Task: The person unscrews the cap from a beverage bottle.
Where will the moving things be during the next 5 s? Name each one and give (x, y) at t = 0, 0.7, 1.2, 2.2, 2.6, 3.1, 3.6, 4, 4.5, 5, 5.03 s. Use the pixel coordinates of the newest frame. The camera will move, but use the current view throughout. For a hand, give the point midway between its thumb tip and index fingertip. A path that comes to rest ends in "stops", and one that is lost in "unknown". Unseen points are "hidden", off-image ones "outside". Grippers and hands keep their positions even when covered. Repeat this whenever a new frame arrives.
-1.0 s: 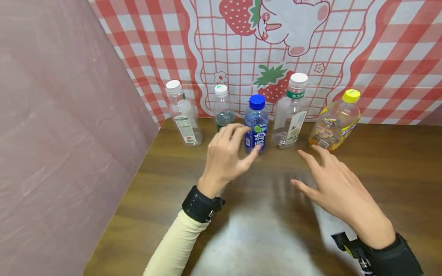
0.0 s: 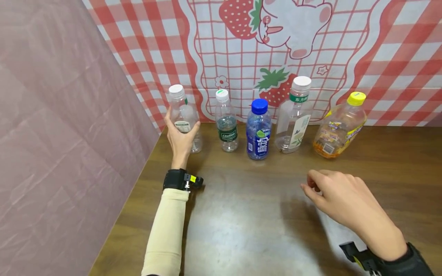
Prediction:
clear square bottle with white label: (184, 123) (224, 129) (286, 166) (290, 174) (289, 173) (286, 170) (284, 169) (286, 168) (286, 170) (283, 167) (283, 167)
plain white bottle cap: (176, 90) (241, 88) (340, 153) (357, 168) (355, 169) (351, 169) (346, 164) (348, 164) (350, 168) (348, 161) (348, 161)
left hand: (189, 114) (234, 117) (299, 163) (307, 176) (304, 175) (301, 173) (300, 171) (299, 170) (301, 172) (297, 168) (297, 168)
right hand: (310, 189) (317, 185) (361, 160) (360, 171) (351, 169) (362, 169) (345, 164) (354, 149) (354, 167) (346, 159) (346, 158)

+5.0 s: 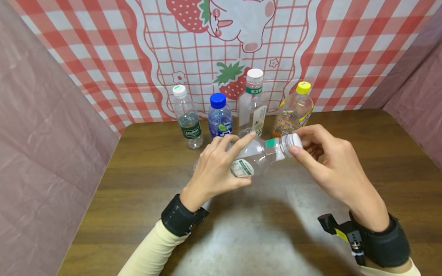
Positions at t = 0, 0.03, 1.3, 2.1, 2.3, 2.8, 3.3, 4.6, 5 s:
clear square bottle with white label: (243, 157) (243, 157) (242, 156) (244, 157) (243, 158) (241, 155) (241, 154) (236, 149) (221, 138)
plain white bottle cap: (294, 143) (294, 143) (293, 143) (295, 145) (294, 146) (336, 149) (334, 173) hidden hidden
left hand: (256, 157) (257, 157) (255, 156) (257, 157) (257, 157) (254, 154) (254, 153) (248, 146) (227, 131)
right hand: (296, 143) (296, 143) (294, 143) (294, 143) (294, 145) (333, 148) (333, 173) (289, 157) (272, 165)

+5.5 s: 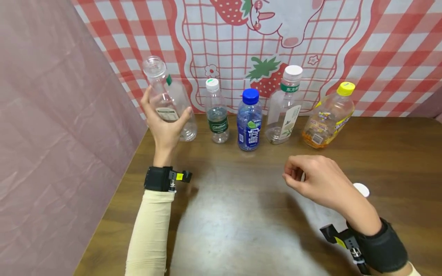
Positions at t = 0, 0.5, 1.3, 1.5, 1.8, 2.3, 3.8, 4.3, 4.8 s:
clear square bottle with white label: (171, 105) (180, 113) stops
small clear bottle with dark green label: (217, 115) (217, 115) (217, 115) (217, 115) (217, 115) (215, 113) (279, 163) (281, 168) (282, 173)
white bottle cap with green logo: (212, 84) (212, 84) (212, 84) (212, 84) (212, 84) (209, 83) (332, 148) (335, 156) (338, 154)
left hand: (177, 98) (186, 106) (181, 101) (213, 102) (222, 100) (219, 106) (297, 160) (303, 167) (300, 169)
right hand: (290, 177) (285, 179) (292, 175) (298, 174) (303, 171) (303, 171) (339, 152) (344, 155) (343, 159)

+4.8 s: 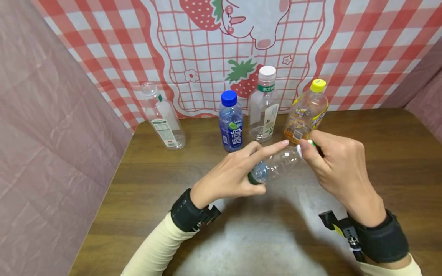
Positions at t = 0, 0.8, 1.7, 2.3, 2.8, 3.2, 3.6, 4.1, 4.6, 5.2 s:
small clear bottle with dark green label: (261, 170) (256, 161) (257, 163) (256, 162) (257, 163) stops
white bottle cap with green logo: (306, 148) (299, 138) (300, 139) (300, 139) (302, 141) (301, 141) (302, 142) (301, 140) (300, 143) (304, 143)
left hand: (278, 166) (270, 154) (271, 156) (270, 155) (271, 157) (271, 156) (271, 156) (270, 156) (270, 157) (273, 159)
right hand: (313, 153) (304, 142) (305, 140) (302, 142) (305, 138) (303, 142) (303, 143) (304, 143) (301, 145) (305, 146)

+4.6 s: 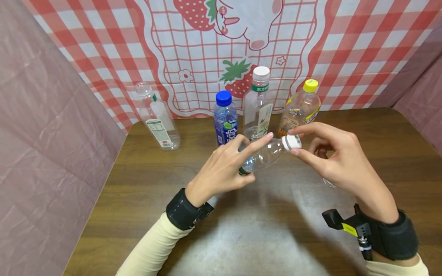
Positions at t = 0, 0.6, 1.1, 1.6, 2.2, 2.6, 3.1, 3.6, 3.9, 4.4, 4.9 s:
small clear bottle with dark green label: (251, 162) (252, 164) (250, 162) (250, 160) (249, 158) (249, 157) (228, 137) (186, 111) (188, 114) (191, 118) (193, 119)
white bottle cap with green logo: (294, 142) (297, 142) (310, 141) (357, 169) (352, 179) (348, 181) hidden hidden hidden hidden hidden
left hand: (265, 156) (267, 158) (265, 155) (264, 154) (263, 152) (260, 150) (237, 131) (193, 103) (196, 108) (197, 112) (199, 115)
right hand: (295, 144) (298, 145) (313, 146) (353, 170) (350, 181) (345, 156) (275, 148) (286, 143) (286, 145) (280, 147) (282, 146)

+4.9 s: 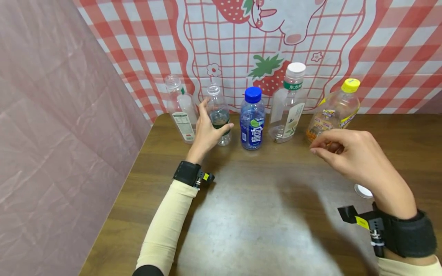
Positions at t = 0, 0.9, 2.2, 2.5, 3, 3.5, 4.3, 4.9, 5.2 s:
blue bottle with blue cap: (252, 120) (252, 120) (252, 120) (252, 120) (254, 119) (256, 121) (261, 123) (276, 126) (280, 127)
left hand: (225, 111) (216, 93) (260, 110) (262, 109) (259, 110) (262, 110) (268, 112) (285, 118) (289, 121)
right hand: (316, 150) (313, 151) (326, 149) (326, 149) (325, 149) (325, 150) (325, 150) (330, 148) (331, 148)

